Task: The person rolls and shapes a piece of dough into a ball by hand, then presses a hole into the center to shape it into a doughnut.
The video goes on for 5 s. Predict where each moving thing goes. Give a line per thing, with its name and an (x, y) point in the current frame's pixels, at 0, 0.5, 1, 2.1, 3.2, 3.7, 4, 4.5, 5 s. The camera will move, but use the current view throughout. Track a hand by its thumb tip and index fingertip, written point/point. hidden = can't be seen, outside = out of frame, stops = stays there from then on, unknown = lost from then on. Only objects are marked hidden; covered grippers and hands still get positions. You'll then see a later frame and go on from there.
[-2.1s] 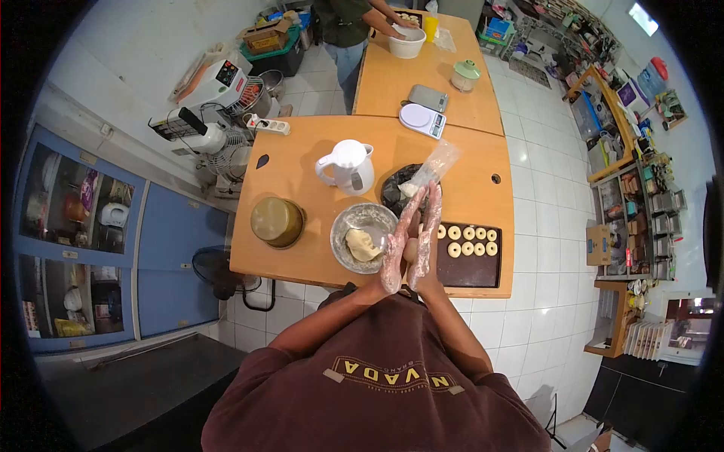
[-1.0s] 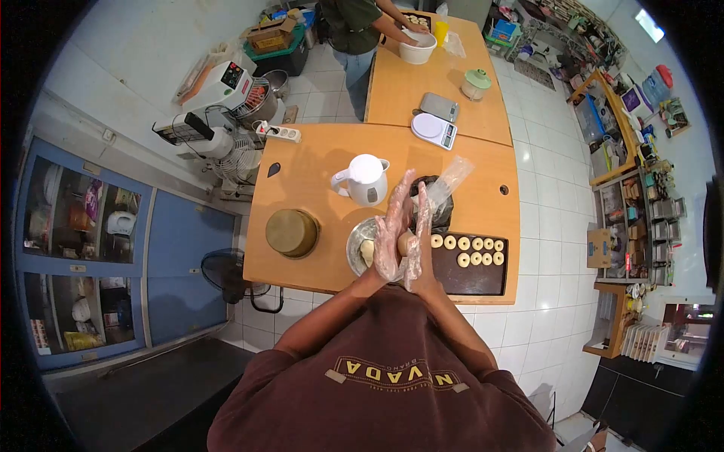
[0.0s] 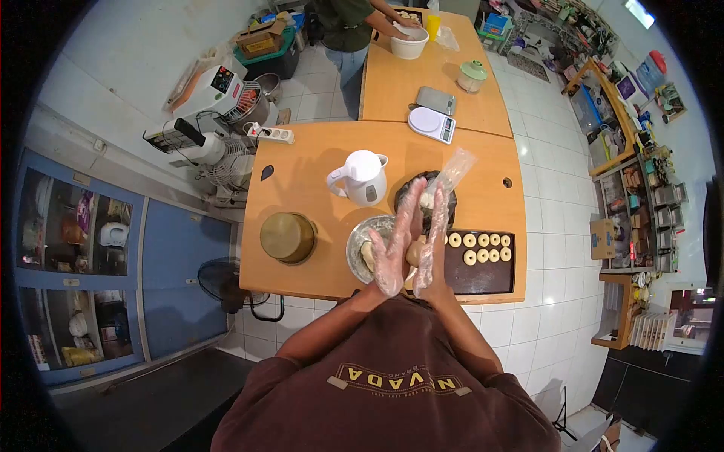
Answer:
small round piece of pale dough: (416, 253) (421, 257) (418, 260) (423, 258) (417, 249) (413, 248) (424, 254) stops
left hand: (365, 228)/(416, 184) (376, 230)/(427, 197) (388, 250)/(423, 200) (389, 234)/(423, 191) (378, 217)/(412, 186) (375, 218)/(408, 182) (389, 237)/(424, 200) (396, 236)/(431, 209) (395, 229)/(425, 208)
right hand: (420, 246)/(438, 194) (414, 251)/(434, 194) (421, 248)/(439, 190) (428, 256)/(438, 195) (419, 255)/(426, 200) (413, 253)/(422, 204) unknown

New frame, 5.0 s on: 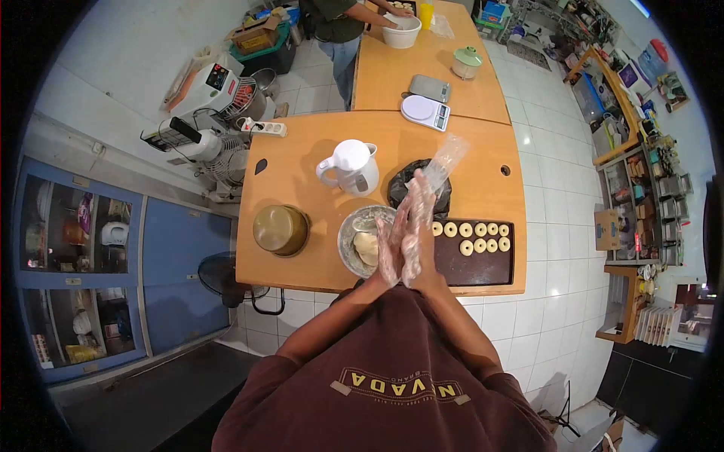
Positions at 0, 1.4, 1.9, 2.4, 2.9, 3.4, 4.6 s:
small round piece of pale dough: (406, 245) (430, 247) (392, 245) (365, 239) (368, 241) (367, 242) (391, 239)
left hand: (373, 217)/(408, 195) (391, 223)/(438, 180) (356, 214)/(400, 175) (320, 211)/(367, 171) (328, 225)/(374, 174) (328, 243)/(370, 177) (365, 205)/(396, 176)
right hand: (403, 239)/(414, 182) (443, 243)/(450, 187) (397, 241)/(415, 182) (364, 236)/(385, 180) (359, 227)/(393, 178) (366, 234)/(395, 175) (376, 236)/(396, 186)

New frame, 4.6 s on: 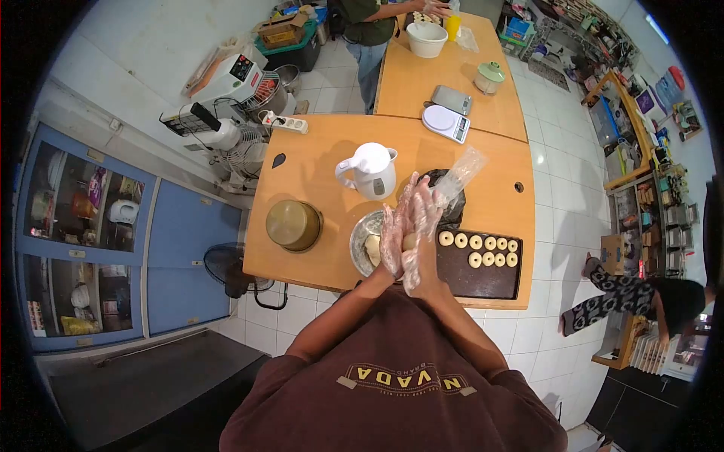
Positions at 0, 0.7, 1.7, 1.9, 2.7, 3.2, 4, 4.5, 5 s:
small round piece of pale dough: (409, 242) hidden hidden (349, 250) (327, 267) (315, 272) (331, 279) stops
left hand: (387, 206)/(419, 182) (377, 226)/(407, 200) (347, 223)/(384, 188) (311, 247)/(358, 186) (300, 239)/(336, 203) (290, 237)/(329, 205) (289, 255)/(347, 216) (302, 262)/(352, 230) unknown
right hand: (396, 237)/(420, 191) (395, 233)/(412, 177) (346, 257)/(359, 192) (357, 240)/(379, 180) unknown

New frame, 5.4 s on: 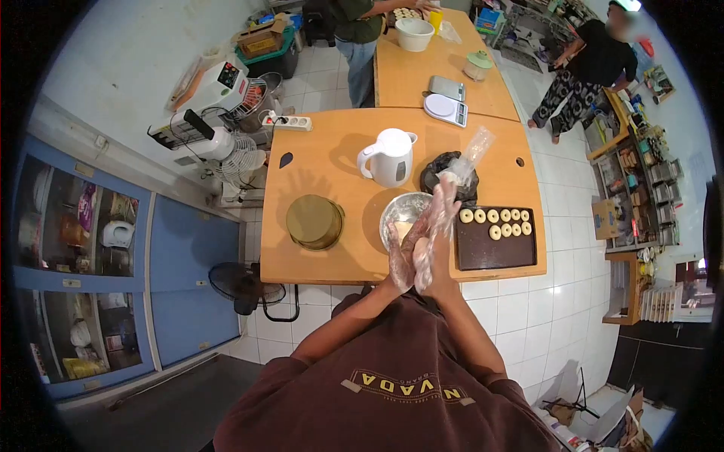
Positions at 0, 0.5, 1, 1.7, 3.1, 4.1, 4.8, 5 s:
small round piece of pale dough: (421, 249) (402, 220) (409, 224) (400, 209) (414, 211) (420, 214) stops
left hand: (387, 220)/(431, 208) (365, 185)/(417, 170) (366, 182)/(416, 166) (369, 162)/(423, 149) (376, 161)/(437, 152) (387, 168)/(439, 161) (390, 172)/(443, 167) (384, 170)/(438, 164)
right hand: (413, 242)/(438, 185) (450, 222)/(465, 192) (411, 241)/(422, 218) (407, 224)/(420, 193) (413, 208)/(444, 186) (405, 215)/(446, 191) (411, 210)/(449, 186) (412, 208)/(449, 185)

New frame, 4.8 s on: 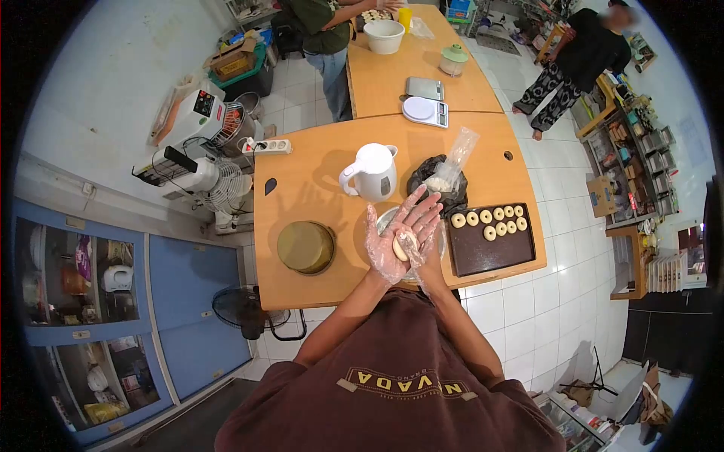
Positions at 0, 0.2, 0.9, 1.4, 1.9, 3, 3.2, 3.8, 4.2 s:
left hand: (366, 205)/(423, 189) (360, 202)/(417, 186) (357, 197)/(415, 180) (348, 197)/(408, 174) (348, 197)/(396, 177) (349, 209)/(401, 192) (347, 204)/(401, 188) unknown
right hand: (395, 237)/(433, 204) (396, 234)/(433, 202) (395, 236)/(435, 199) (393, 232)/(429, 198) (392, 249)/(401, 224) (394, 248)/(427, 212) (391, 248)/(431, 207) (393, 247)/(434, 198) (400, 248)/(436, 200)

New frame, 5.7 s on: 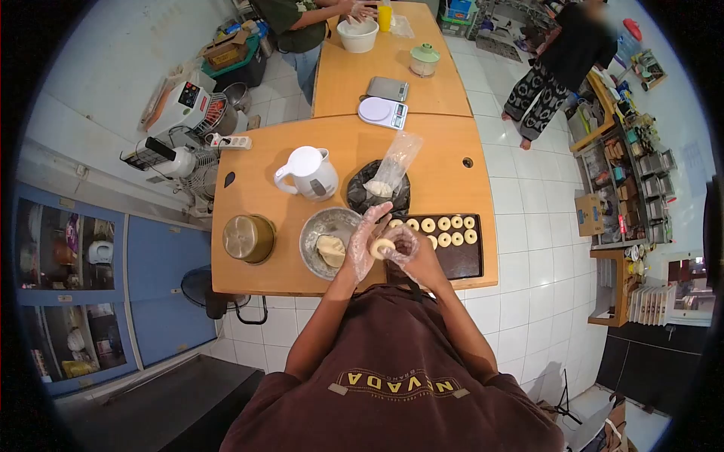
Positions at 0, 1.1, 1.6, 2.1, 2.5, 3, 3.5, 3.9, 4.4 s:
small round piece of pale dough: (382, 249) (375, 232) (379, 229) (377, 215) (384, 220) (383, 226) (396, 232) (402, 237) (373, 224)
left hand: (367, 210)/(385, 203) (369, 245)/(367, 219) (377, 243)/(375, 216) (384, 229)/(375, 196) (386, 241)/(376, 203) (389, 246)/(382, 209) (404, 249)/(395, 214) (403, 253)/(397, 223) (377, 243)/(370, 207)
right hand: (384, 249)/(387, 235) (377, 235)/(377, 224) (379, 229)/(382, 216) (379, 218)/(379, 205) (385, 223)/(389, 207) (384, 230)/(386, 215) (396, 231)/(400, 216) (404, 238)/(405, 219) (374, 225)/(380, 205)

